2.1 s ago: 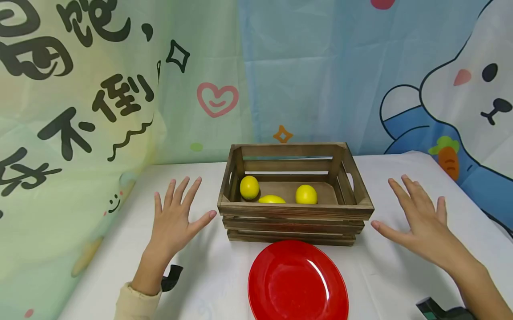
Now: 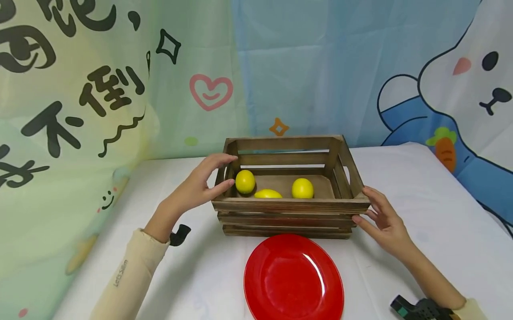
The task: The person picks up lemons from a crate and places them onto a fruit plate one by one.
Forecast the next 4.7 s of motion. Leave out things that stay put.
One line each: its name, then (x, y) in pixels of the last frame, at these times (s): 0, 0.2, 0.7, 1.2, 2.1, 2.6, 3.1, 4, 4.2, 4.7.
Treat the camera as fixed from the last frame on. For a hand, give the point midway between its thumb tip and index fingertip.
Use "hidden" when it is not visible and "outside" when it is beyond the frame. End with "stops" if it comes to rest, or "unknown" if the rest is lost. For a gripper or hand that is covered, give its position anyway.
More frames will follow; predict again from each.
yellow lemon: (245, 181) (245, 181) (245, 181) (245, 181) (245, 181) (242, 183) (242, 187) (251, 186) (253, 182) (262, 180)
left hand: (246, 172) (255, 177) (265, 176) (263, 171) (264, 178) (258, 186) (255, 188) (263, 188) (266, 187) (276, 183)

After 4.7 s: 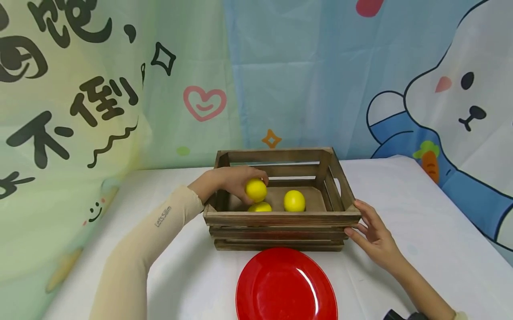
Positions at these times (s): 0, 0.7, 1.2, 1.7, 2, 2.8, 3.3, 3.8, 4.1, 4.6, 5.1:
yellow lemon: (256, 190) (255, 175) (246, 172) (245, 185) (247, 191) (258, 221) (271, 260) (277, 303) (286, 315) stops
left hand: (270, 193) (273, 178) (267, 173) (267, 183) (269, 189) (280, 220) (292, 258) (299, 302) outside outside outside

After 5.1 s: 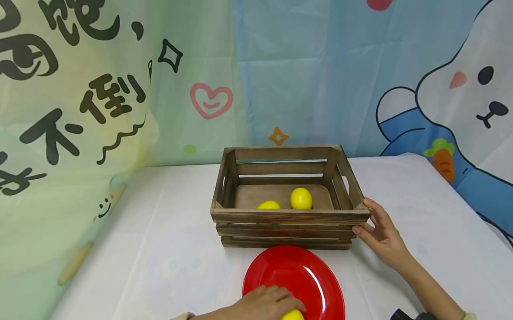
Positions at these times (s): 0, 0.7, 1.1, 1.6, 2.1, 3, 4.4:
yellow lemon: (292, 316) (288, 307) stops
left hand: outside (307, 308) (306, 298) (308, 277) (304, 221) (283, 187) (282, 193)

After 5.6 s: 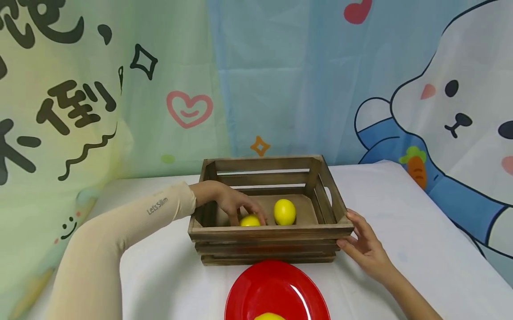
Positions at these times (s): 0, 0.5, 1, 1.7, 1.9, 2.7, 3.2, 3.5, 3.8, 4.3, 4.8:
yellow lemon: (250, 221) (244, 219) (248, 213) (252, 201) (252, 199) (248, 192) (244, 190) (243, 195) (252, 212) (257, 274) (256, 290)
left hand: (262, 225) (256, 225) (260, 214) (266, 205) (266, 204) (265, 196) (266, 191) (265, 194) (273, 213) (281, 270) (280, 290)

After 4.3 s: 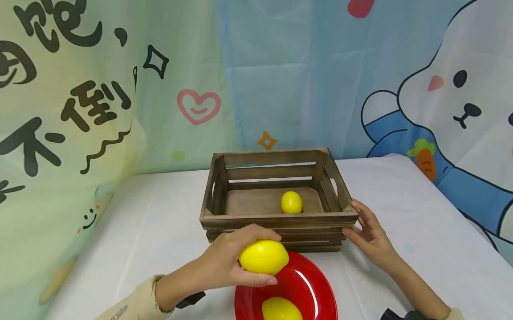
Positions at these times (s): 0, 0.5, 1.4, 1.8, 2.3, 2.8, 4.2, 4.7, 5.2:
yellow lemon: (264, 257) (263, 274) (267, 293) (266, 291) (264, 284) stops
left hand: (286, 255) (286, 275) (284, 289) (284, 286) (286, 282) (294, 252) (332, 161) (325, 190) (309, 208)

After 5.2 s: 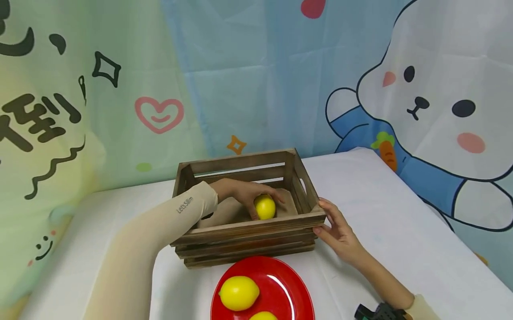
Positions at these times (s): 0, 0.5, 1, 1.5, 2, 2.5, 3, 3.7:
yellow lemon: (265, 207) (265, 207) (270, 201) (270, 195) (270, 172) (269, 157) (262, 167) (251, 213)
left hand: (282, 208) (277, 211) (283, 206) (284, 200) (288, 179) (291, 164) (286, 171) (272, 211)

